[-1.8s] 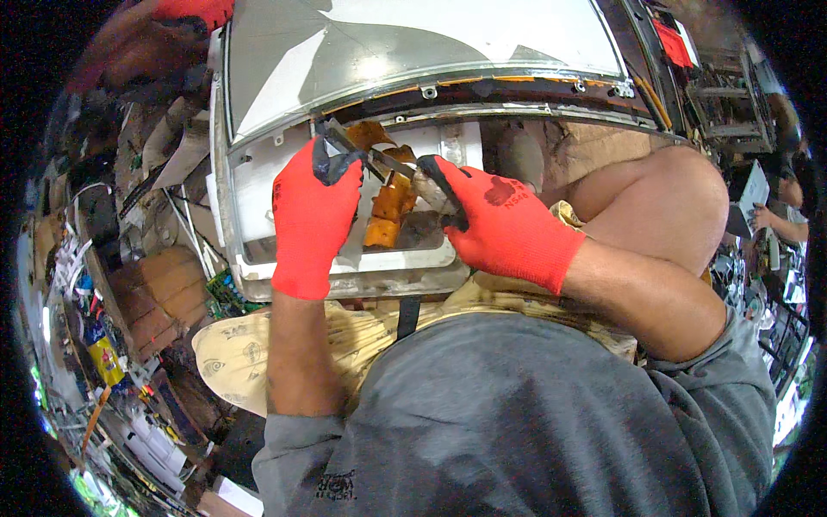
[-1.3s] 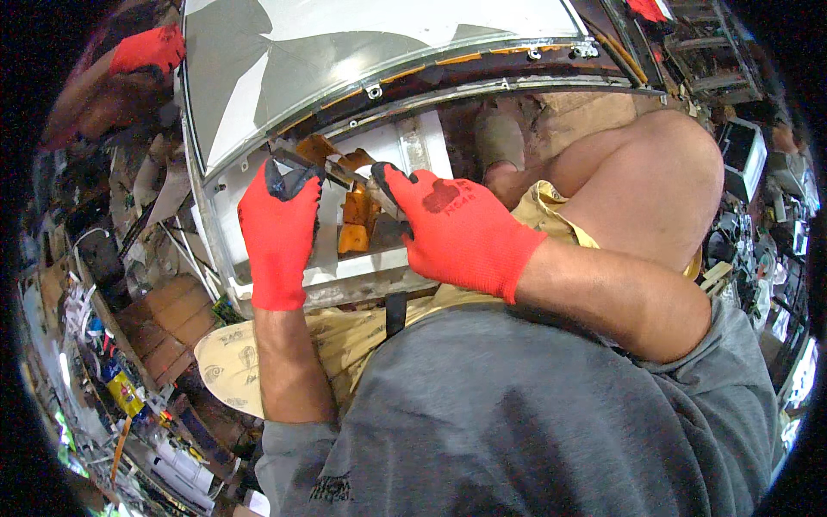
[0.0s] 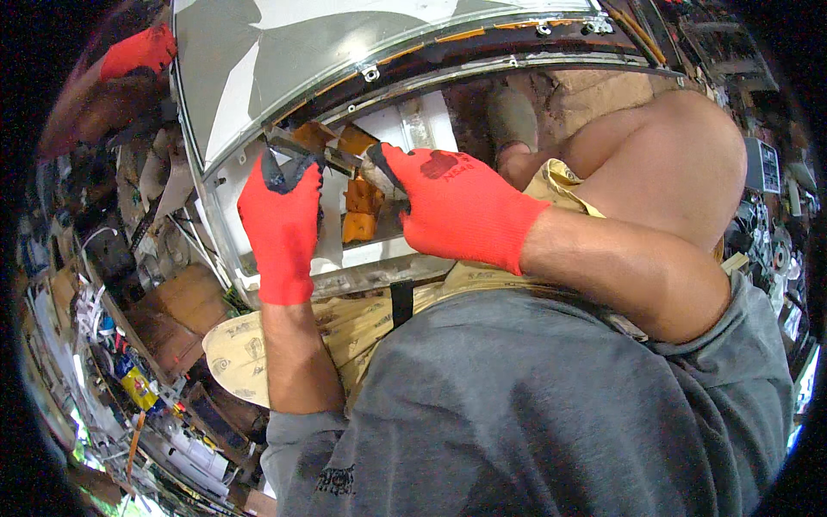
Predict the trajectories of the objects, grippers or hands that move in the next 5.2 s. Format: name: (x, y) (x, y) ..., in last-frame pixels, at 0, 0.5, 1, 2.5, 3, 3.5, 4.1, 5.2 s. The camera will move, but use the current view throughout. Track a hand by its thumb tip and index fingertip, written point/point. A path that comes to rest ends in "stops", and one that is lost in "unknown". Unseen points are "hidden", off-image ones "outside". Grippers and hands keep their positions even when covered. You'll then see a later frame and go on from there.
knife with wrapped handle: (373, 172) (377, 167) (385, 176) (396, 187) (382, 180) (389, 197) (381, 188) (386, 199)
right hand: (413, 211)/(401, 164) (414, 205)/(402, 168) (421, 213)/(412, 174) (424, 228)/(407, 171) (416, 225)/(400, 167) (421, 236)/(406, 177) (419, 236)/(402, 170) (424, 242)/(404, 174)

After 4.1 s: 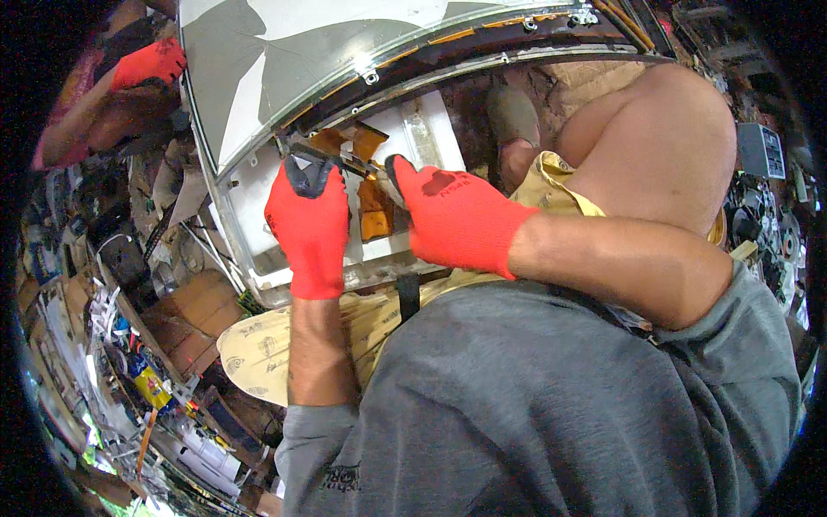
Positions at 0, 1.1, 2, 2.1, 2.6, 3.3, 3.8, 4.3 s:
knife with wrapped handle: (385, 180) (391, 189) (375, 186) (378, 185) (383, 165) (389, 163) (354, 176) (354, 176)
glass shard with orange-trimmed edge: (327, 158) (322, 162) (324, 158) (322, 163) (283, 178) (231, 182) (245, 157) (257, 132)
orange flex ribbon tab: (327, 141) (323, 141) (328, 141) (323, 145) (270, 160) (203, 174) (216, 171) (233, 175)
left hand: (327, 167)/(317, 162) (326, 166)/(312, 161) (331, 169)/(318, 166) (326, 171)/(314, 169) (273, 183)/(261, 182) (208, 198)/(212, 185) (237, 188)/(238, 164) (185, 247)/(171, 220)
right hand: (425, 228)/(407, 166) (429, 233)/(409, 169) (418, 234)/(398, 172) (418, 238)/(399, 174) (432, 204)/(408, 131) (444, 174)/(416, 124) (274, 126)/(276, 122) (284, 106)/(292, 101)

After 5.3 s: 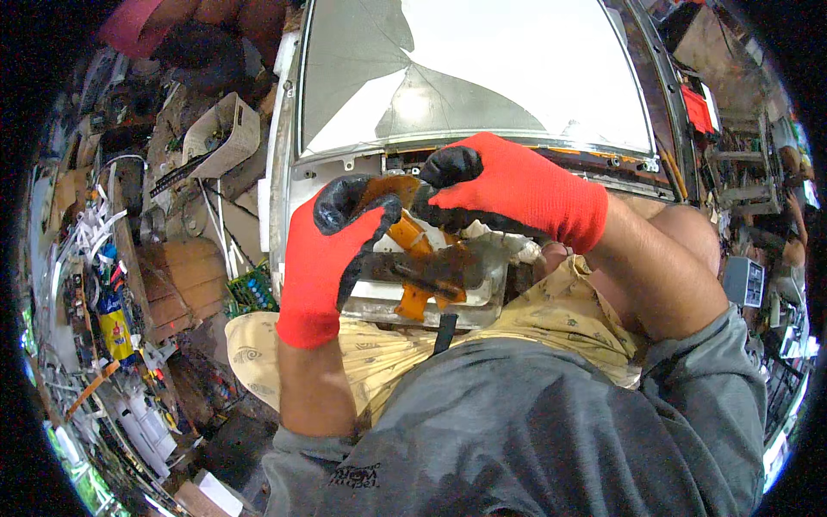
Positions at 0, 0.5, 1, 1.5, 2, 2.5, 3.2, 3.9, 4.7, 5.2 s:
glass shard with orange-trimmed edge: (416, 198) (418, 196) (416, 207) (416, 195) (416, 193) (414, 191) (407, 174) (412, 166) (408, 181) (408, 182)
orange flex ribbon tab: (389, 191) (398, 193) (392, 208) (397, 203) (398, 201) (397, 200) (379, 180) (390, 176) (387, 199) (388, 199)
left hand: (388, 204)/(381, 184) (394, 196)/(387, 176) (396, 202)/(396, 190) (389, 199)/(389, 185) (382, 195)/(382, 181) (384, 198)/(381, 180) (378, 225)/(395, 200) (339, 221)/(301, 129) (370, 189)/(369, 170) (373, 191)/(370, 170)
right hand: (434, 203)/(436, 205) (437, 208)/(435, 202) (458, 223)/(434, 210) (445, 209)/(434, 203) (444, 191)/(428, 201) (446, 189)/(433, 192) (460, 158)/(423, 172) (456, 160)/(431, 154) (449, 171)/(425, 168) (449, 173)/(428, 165)

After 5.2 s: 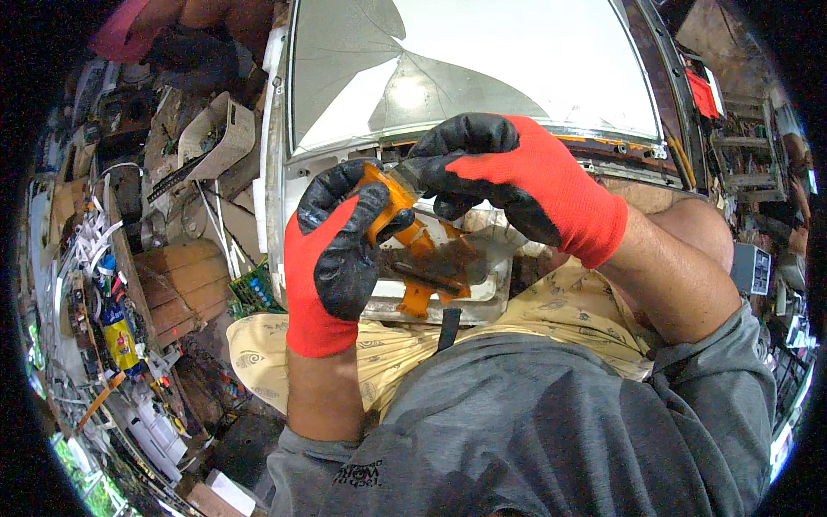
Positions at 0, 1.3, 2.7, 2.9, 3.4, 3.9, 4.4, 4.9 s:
knife with wrapped handle: (478, 224) (476, 221) (464, 216) (461, 212) (439, 169) (470, 181) (471, 168) (467, 169)
glass shard with orange-trimmed edge: (403, 178) (366, 158) (368, 158) (370, 158) (356, 149) (388, 168) (409, 178) (410, 178)
orange flex ribbon tab: (384, 198) (352, 188) (356, 186) (359, 187) (343, 182) (369, 195) (386, 190) (388, 190)
left hand: (367, 190)/(363, 167) (331, 183)/(320, 164) (330, 182)/(322, 162) (333, 180)/(326, 162) (314, 179)/(313, 158) (339, 190)/(343, 163) (397, 205)/(381, 176) (390, 200)/(377, 179)
right hand: (446, 168)/(425, 159) (500, 222)/(505, 203) (471, 224)/(467, 196) (467, 224)/(466, 195) (452, 185)/(445, 153) (442, 161)/(434, 157) (440, 171)/(440, 147) (437, 173)/(444, 158)

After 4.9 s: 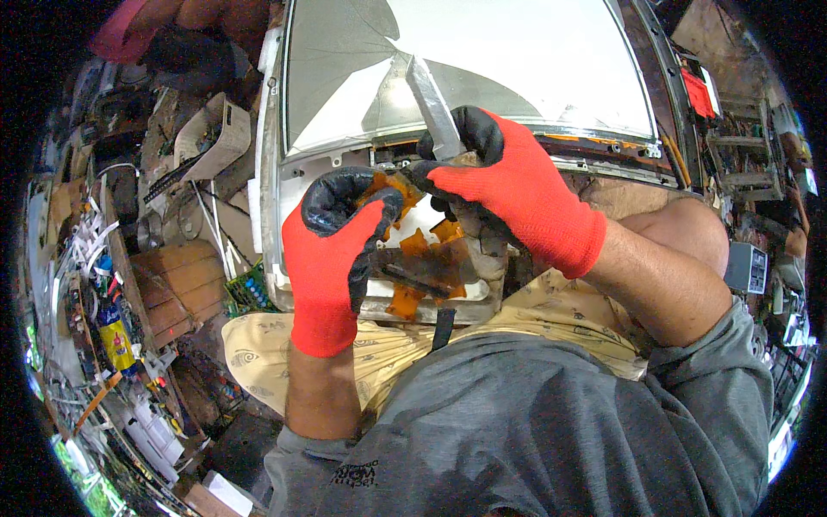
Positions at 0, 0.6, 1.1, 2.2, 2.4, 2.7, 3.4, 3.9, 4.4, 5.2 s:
knife with wrapped handle: (460, 168) (459, 162) (459, 172) (455, 166) (461, 159) (459, 162) (456, 160) (457, 168) (455, 185) (485, 149)
glass shard with orange-trimmed edge: (403, 177) (408, 175) (408, 179) (403, 166) (406, 162) (406, 166) (399, 169) (403, 168) (407, 166) (439, 134)
orange flex ribbon tab: (381, 189) (385, 185) (382, 193) (386, 183) (376, 176) (379, 182) (370, 183) (374, 186) (357, 183) (331, 178)
left hand: (383, 199)/(371, 179) (393, 200)/(383, 177) (393, 202)/(379, 180) (391, 206)/(372, 178) (396, 196)/(360, 168) (397, 202)/(374, 172) (387, 200)/(362, 174) (394, 205)/(368, 175) (406, 219)/(406, 193) (313, 195)/(310, 173)
right hand: (429, 172)/(437, 157) (431, 172)/(443, 153) (427, 176)/(445, 166) (428, 158)/(432, 142) (434, 149)/(438, 142) (431, 156)/(438, 147) (428, 162)/(435, 151) (428, 163)/(438, 162) (429, 159)/(431, 162) (462, 106)/(465, 119)

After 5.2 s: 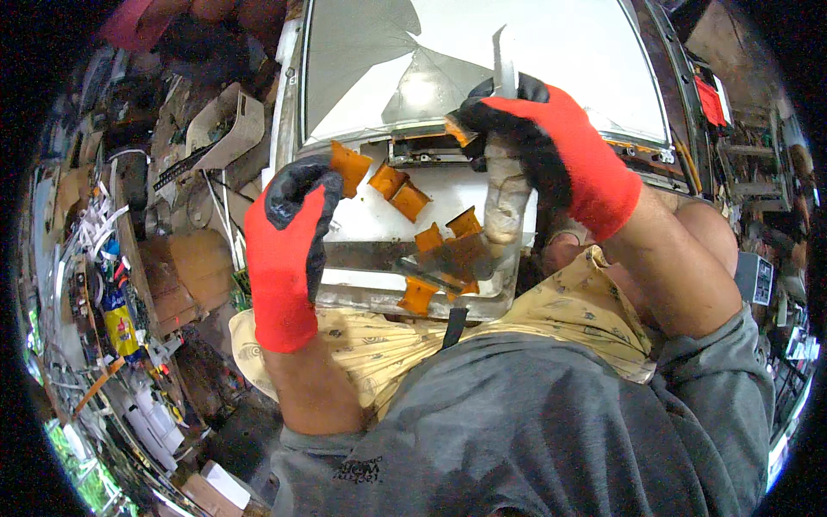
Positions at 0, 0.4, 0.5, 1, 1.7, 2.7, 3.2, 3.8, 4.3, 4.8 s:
knife with wrapped handle: (505, 145) (574, 102) (575, 107) (605, 103) (614, 102) (611, 110) (605, 110) (605, 112) (600, 115) (620, 75)
glass shard with orange-trimmed edge: (460, 128) (521, 72) (522, 79) (550, 64) (559, 62) (555, 76) (550, 79) (545, 81) (543, 86) (575, 118)
orange flex ribbon tab: (349, 168) (366, 174) (370, 175) (384, 180) (426, 214) (445, 206) (427, 232) (436, 234) (429, 230) (397, 176)
orange flex ribbon pieces: (401, 193) (401, 193) (401, 193) (401, 193) (435, 214) (449, 209) (429, 234) (438, 237) (433, 234) (417, 181)
left hand: (330, 184)/(327, 163) (393, 223)/(391, 205) (400, 220)/(395, 202) (406, 210)/(365, 169) (430, 231)/(420, 205) (434, 218)/(432, 203) (409, 245)/(411, 222) (417, 246)/(423, 214) (412, 241)/(412, 222) (386, 206)/(373, 184)
right hand: (484, 102)/(486, 114) (558, 56)/(532, 56) (562, 59)/(534, 60) (590, 56)/(557, 53) (616, 34)/(575, 31) (621, 52)/(577, 43) (597, 50)/(566, 48) (593, 48)/(558, 46) (591, 48)/(557, 47) (585, 59)/(573, 59)

